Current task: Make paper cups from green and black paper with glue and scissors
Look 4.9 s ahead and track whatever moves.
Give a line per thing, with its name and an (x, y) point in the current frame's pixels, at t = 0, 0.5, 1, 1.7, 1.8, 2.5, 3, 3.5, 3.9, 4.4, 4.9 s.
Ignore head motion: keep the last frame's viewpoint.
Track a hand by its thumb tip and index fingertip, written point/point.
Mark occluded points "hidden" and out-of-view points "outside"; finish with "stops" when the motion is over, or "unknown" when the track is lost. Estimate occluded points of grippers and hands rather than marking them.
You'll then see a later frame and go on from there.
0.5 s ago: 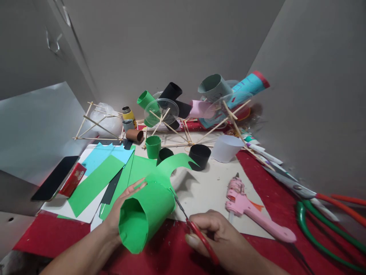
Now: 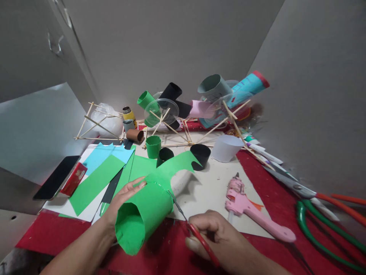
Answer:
small red-handled scissors: (189, 224) (189, 224) (188, 226) (188, 228) (187, 228) (189, 215) (187, 215) (188, 216) (189, 218) stops
large green paper cup: (143, 216) (142, 217) (143, 221) (143, 228) (144, 228) (151, 204) (150, 205) (149, 209) (150, 215) (150, 213) (148, 217)
scalloped green paper strip: (174, 166) (183, 165) (185, 172) (181, 183) (182, 183) (178, 176) (179, 177) (180, 177) (187, 183) (187, 185) (193, 196)
left hand: (146, 182)/(148, 177) (144, 184)/(146, 178) (149, 185)/(152, 182) (149, 191)/(151, 186) (150, 191)/(152, 187) (144, 178)/(153, 184) (150, 185)/(153, 182) (149, 189)/(151, 182) (152, 187)/(156, 188) (153, 191)/(153, 180) (153, 188)/(153, 178)
right hand: (179, 248)/(208, 249) (180, 245)/(212, 250) (179, 252)/(210, 252) (179, 255)/(210, 254) (179, 253)/(210, 255) (179, 227)/(207, 240) (174, 232)/(204, 239) (176, 230)/(206, 241) (178, 234)/(209, 243) (177, 237)/(207, 244) (177, 237)/(209, 246)

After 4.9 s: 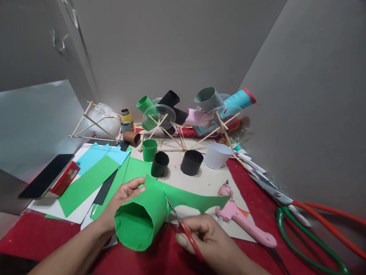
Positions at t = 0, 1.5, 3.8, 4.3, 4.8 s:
small red-handled scissors: (181, 222) (181, 225) (187, 212) (183, 216) (182, 221)
large green paper cup: (142, 218) (139, 217) (157, 199) (148, 204) (143, 209)
scalloped green paper strip: (186, 199) (177, 194) (186, 195) (182, 196) (179, 198)
left hand: (148, 190)/(149, 180) (145, 190)/(146, 180) (156, 200)/(160, 199) (155, 203)/(154, 199) (146, 196)/(145, 194)
right hand: (170, 239)/(199, 248) (174, 241)/(197, 249) (176, 218)/(191, 235) (170, 226)/(196, 240) (170, 236)/(197, 246)

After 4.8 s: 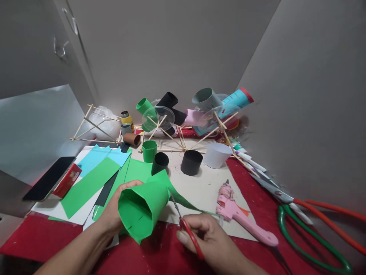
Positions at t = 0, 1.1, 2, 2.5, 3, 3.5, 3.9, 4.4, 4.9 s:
small red-handled scissors: (182, 220) (183, 215) (180, 220) (181, 225) (179, 223) (179, 225) (181, 218) (184, 212) (182, 212)
large green paper cup: (143, 209) (147, 202) (142, 210) (138, 216) (139, 215) (140, 227) (145, 209) (151, 205) (149, 206)
scalloped green paper strip: (178, 198) (177, 195) (175, 194) (171, 196) (171, 195) (172, 200) (177, 193) (180, 189) (177, 187)
left hand: (146, 196)/(145, 194) (144, 191)/(149, 188) (145, 194)/(141, 197) (139, 185)/(136, 194) (139, 186)/(135, 195) (146, 195)/(141, 203) (137, 186)/(150, 185) (131, 207)/(150, 175) (130, 207)/(152, 177)
right hand: (169, 235)/(197, 245) (171, 225)/(198, 239) (167, 236)/(196, 243) (170, 251)/(197, 248) (169, 248)/(197, 248) (169, 247)/(197, 248) (173, 234)/(193, 243) (176, 221)/(194, 236) (176, 220)/(193, 236)

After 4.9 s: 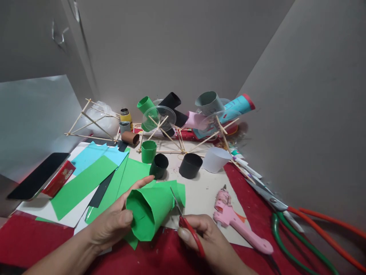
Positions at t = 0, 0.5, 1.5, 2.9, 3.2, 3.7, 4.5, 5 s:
large green paper cup: (149, 211) (149, 209) (148, 210) (148, 202) (146, 203) (146, 205) stops
scalloped green paper strip: (179, 192) (177, 193) (176, 192) (178, 193) (177, 195) (178, 195) (175, 199) (173, 198)
left hand: (130, 214)/(151, 179) (130, 207)/(148, 176) (127, 205)/(146, 173) (132, 216)/(145, 175) (132, 211)/(148, 178) (133, 215)/(151, 182) (134, 209)/(152, 183) (132, 207)/(150, 183)
right hand: (177, 228)/(193, 244) (176, 228)/(195, 245) (175, 229)/(195, 245) (171, 227)/(196, 244) (170, 233)/(196, 246) (171, 231)/(196, 247) (172, 237)/(195, 252) (170, 237)/(197, 252)

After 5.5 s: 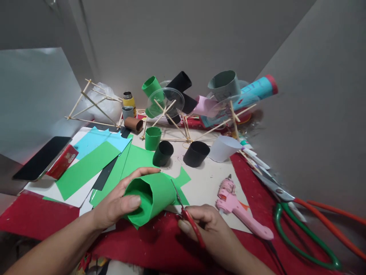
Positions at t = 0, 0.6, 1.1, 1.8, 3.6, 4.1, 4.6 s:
small red-handled scissors: (184, 210) (185, 205) (185, 208) (183, 209) hidden hidden outside
large green paper cup: (149, 197) (153, 190) (151, 194) (150, 197) hidden hidden outside
scalloped green paper strip: (181, 186) (185, 182) (184, 175) (184, 175) (168, 181) (144, 216) outside
left hand: (140, 199)/(159, 172) (139, 202)/(155, 165) (142, 199)/(156, 168) (142, 199)/(160, 171) (159, 199)/(157, 189) (136, 230)/(136, 236) outside

